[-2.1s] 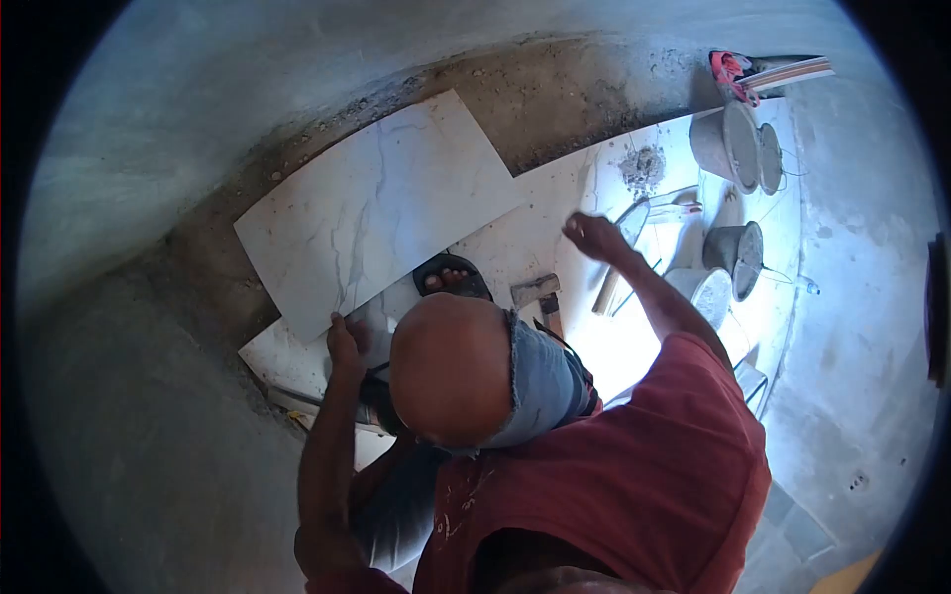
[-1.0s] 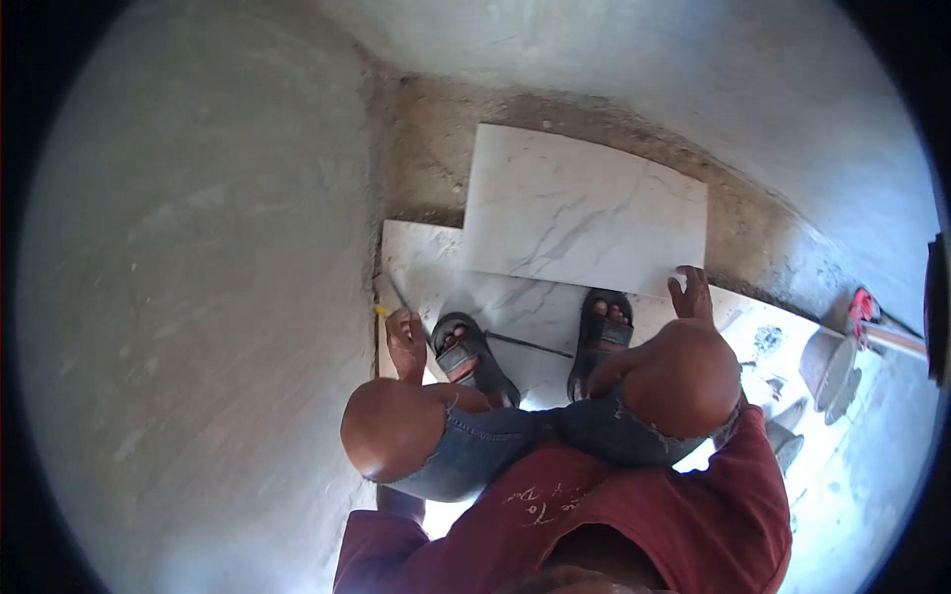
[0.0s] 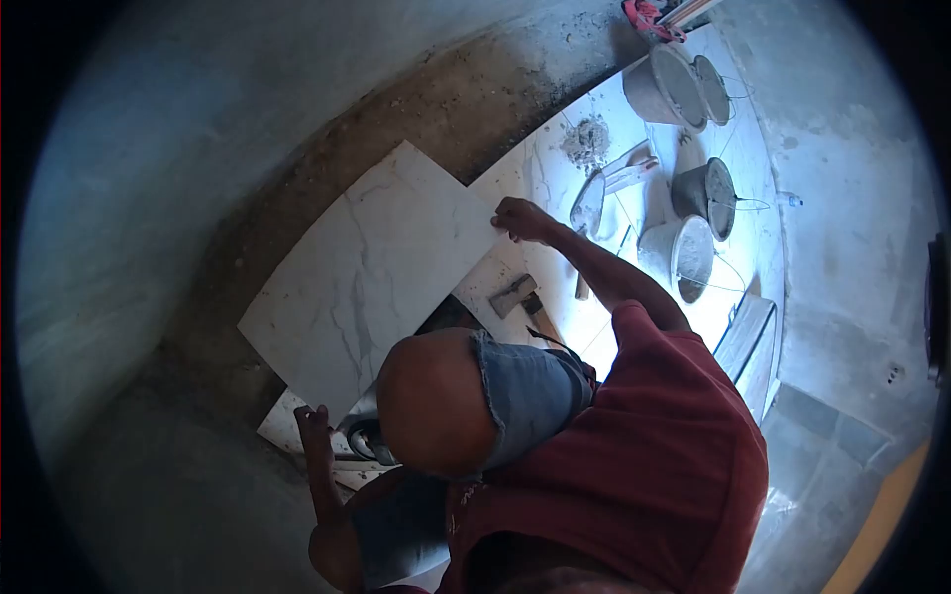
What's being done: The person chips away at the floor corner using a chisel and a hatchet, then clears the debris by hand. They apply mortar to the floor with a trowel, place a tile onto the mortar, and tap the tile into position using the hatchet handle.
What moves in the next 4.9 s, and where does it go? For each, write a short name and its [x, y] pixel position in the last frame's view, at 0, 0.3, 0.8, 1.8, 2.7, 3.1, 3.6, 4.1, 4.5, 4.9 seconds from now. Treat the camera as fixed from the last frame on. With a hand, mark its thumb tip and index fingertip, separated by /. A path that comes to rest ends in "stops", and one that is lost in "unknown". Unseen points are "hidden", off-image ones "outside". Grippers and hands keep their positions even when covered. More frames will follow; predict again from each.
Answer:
large white marble-patterned tile: [369, 272] [381, 280] [350, 286] stops
wooden-handled hatchet: [532, 304] [532, 304] [424, 331] [235, 375] [197, 311] [200, 323] [197, 348] [181, 334] [183, 351] [204, 363]
left hand: [323, 405]/[315, 407] [332, 406]/[324, 403] [331, 428]/[326, 423] [397, 443]/[387, 430] [398, 445]/[388, 433] [396, 446]/[385, 433] [385, 442]/[375, 422] [399, 444]/[386, 426] [387, 438]/[384, 420] [372, 456]/[367, 437]
right hand: [495, 215]/[500, 215] [525, 279]/[530, 266] [566, 321]/[572, 307] [235, 334]/[222, 327] [224, 298]/[216, 287] [222, 299]/[215, 289] [206, 321]/[201, 312] [203, 320]/[201, 308] [203, 329]/[200, 317] [217, 331]/[207, 325]

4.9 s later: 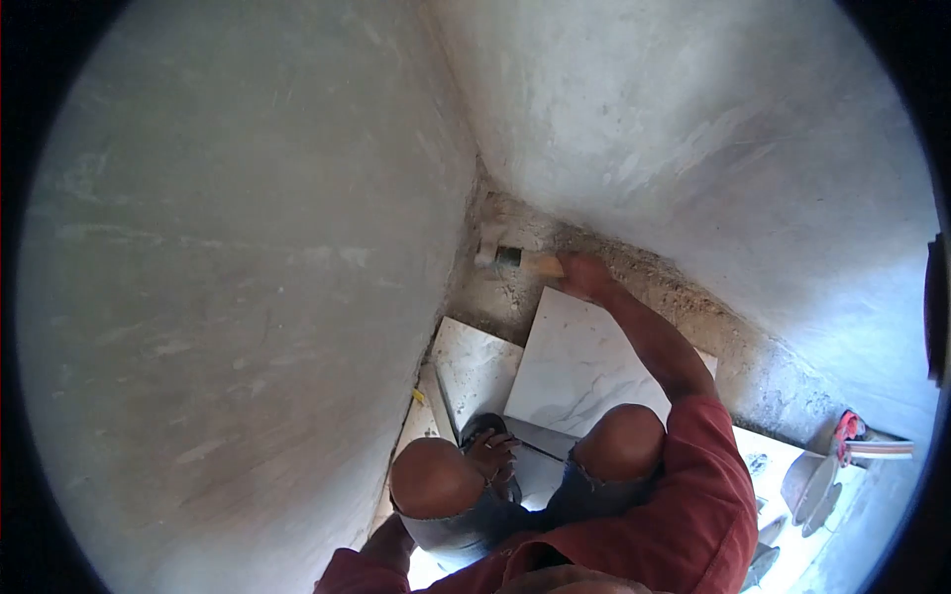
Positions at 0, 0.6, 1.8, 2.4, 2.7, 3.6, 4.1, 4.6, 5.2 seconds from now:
wooden-handled hatchet: [516, 258] [537, 244] [541, 299] [564, 286] [549, 277] [559, 261] [544, 308] [569, 255] [575, 268]
left hand: [492, 451]/[510, 440] [500, 454]/[511, 452] [505, 462]/[513, 441] [509, 472]/[514, 457] stops
right hand: [565, 274]/[563, 261] [578, 271]/[577, 255] [592, 298]/[590, 286] [609, 297]/[607, 283] [599, 291]/[597, 277] [598, 293]/[601, 280] [592, 302]/[590, 291] [601, 288]/[601, 276] [615, 288]/[615, 275]

